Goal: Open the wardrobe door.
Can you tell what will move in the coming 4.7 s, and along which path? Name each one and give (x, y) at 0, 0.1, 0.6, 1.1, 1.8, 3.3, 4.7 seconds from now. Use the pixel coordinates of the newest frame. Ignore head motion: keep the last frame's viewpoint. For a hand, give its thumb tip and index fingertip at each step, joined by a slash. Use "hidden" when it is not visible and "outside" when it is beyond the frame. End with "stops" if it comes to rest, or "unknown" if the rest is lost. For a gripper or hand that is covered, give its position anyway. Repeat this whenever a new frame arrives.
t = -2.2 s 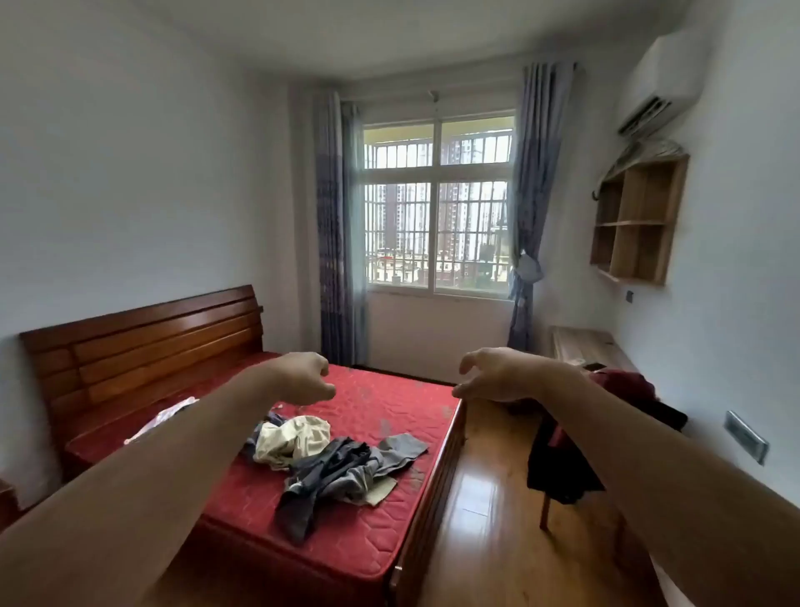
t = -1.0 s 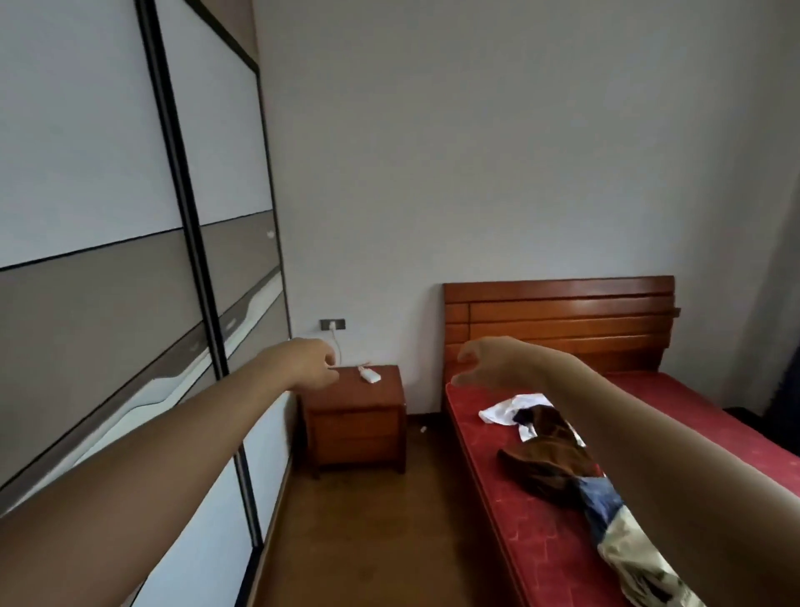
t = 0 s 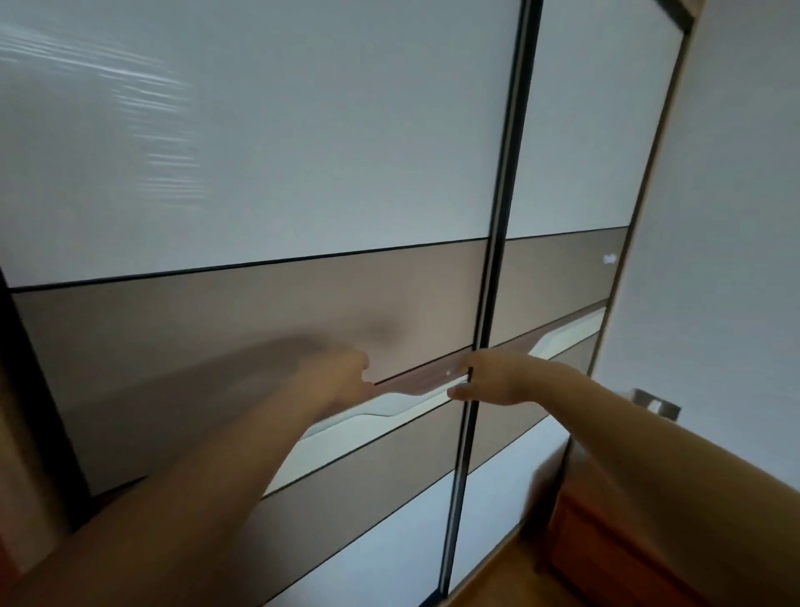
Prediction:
white and taupe sliding wardrobe door: (269, 307) (269, 307) (269, 307) (346, 253) (353, 248) (464, 249) (491, 248)
left hand: (373, 385)/(363, 370) (348, 379)/(341, 371) (214, 386)/(198, 377) (136, 321)/(84, 266) (204, 335)/(80, 270) (425, 280)/(411, 229) (468, 277)/(452, 247)
right hand: (449, 391)/(456, 374) (426, 379)/(433, 366) (322, 358)/(321, 344) (263, 303)/(231, 207) (279, 266)/(265, 201) (419, 186)/(419, 148) (477, 209)/(474, 179)

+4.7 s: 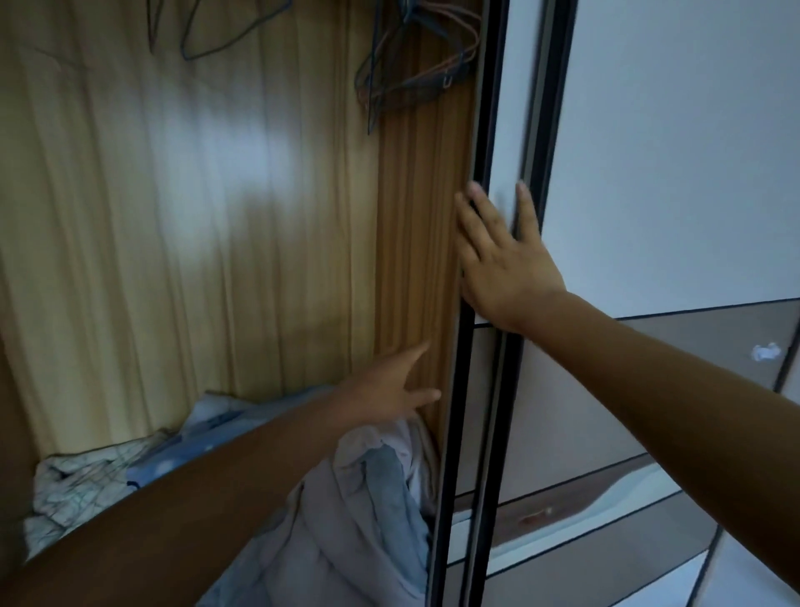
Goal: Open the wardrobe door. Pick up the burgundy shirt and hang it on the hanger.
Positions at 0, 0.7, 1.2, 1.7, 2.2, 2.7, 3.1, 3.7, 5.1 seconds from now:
left hand: (443, 389)/(430, 331) outside unknown
right hand: (462, 273)/(461, 221) (193, 540)/(200, 497) unknown

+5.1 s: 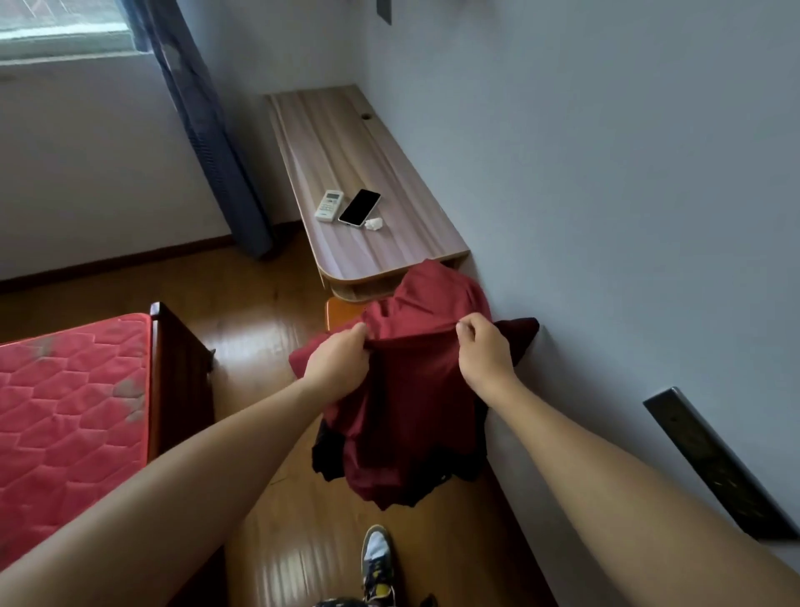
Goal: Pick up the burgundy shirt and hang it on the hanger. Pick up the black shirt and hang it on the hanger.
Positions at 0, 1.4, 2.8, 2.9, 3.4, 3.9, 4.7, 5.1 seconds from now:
burgundy shirt: (406, 382) outside outside outside outside outside outside outside

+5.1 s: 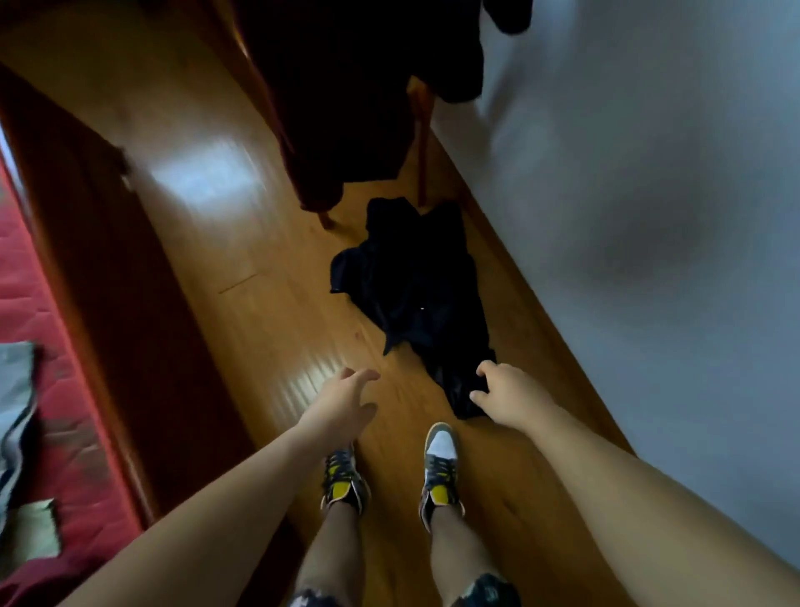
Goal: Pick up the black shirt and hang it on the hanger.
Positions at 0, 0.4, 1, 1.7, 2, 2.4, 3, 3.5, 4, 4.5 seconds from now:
black shirt with white label: (419, 288) (419, 288) (416, 293) (415, 229) (354, 271) outside hidden hidden hidden hidden
left hand: (374, 402)/(379, 372) (388, 374)/(398, 358) (397, 335)/(400, 341) (180, 6)/outside unknown
right hand: (471, 389)/(478, 371) (452, 384)/(461, 368) (467, 353)/(468, 346) (534, 136)/(572, 81) outside unknown

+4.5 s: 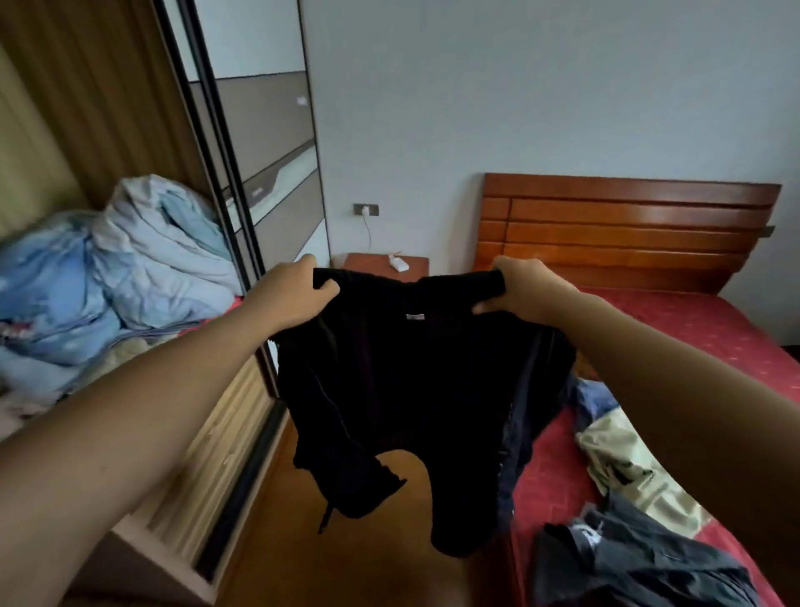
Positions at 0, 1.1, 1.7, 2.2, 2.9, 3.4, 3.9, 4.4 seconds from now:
black shirt with white label: (419, 388) (254, 271) (130, 221) (63, 189) outside outside (24, 271) outside
left hand: (337, 280)/(307, 286) (134, 198)/(105, 217) outside outside outside outside outside outside
right hand: (472, 312)/(495, 290) (240, 196)/(262, 194) (90, 149)/(119, 152) outside/(17, 136) outside outside outside outside

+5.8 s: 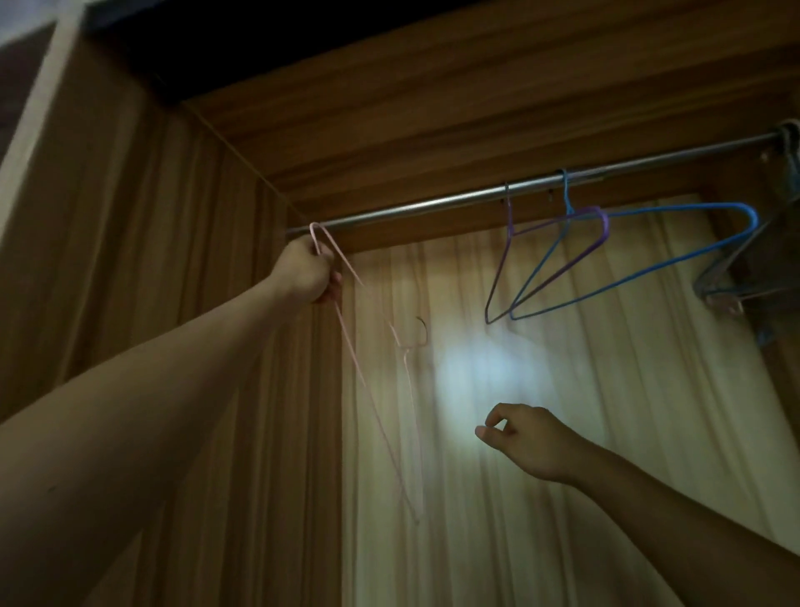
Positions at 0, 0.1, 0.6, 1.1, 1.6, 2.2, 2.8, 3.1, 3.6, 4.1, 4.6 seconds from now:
pink wire hanger: (378, 363) (390, 385) (446, 606) outside outside outside outside outside outside outside outside
left hand: (324, 252)/(334, 256) (334, 285)/(342, 288) (355, 442)/(333, 426) outside outside outside outside outside outside outside outside
right hand: (475, 425)/(484, 428) (470, 451)/(482, 455) (480, 561)/(479, 579) outside outside outside outside/(539, 593) (561, 586)/(540, 570) outside outside outside

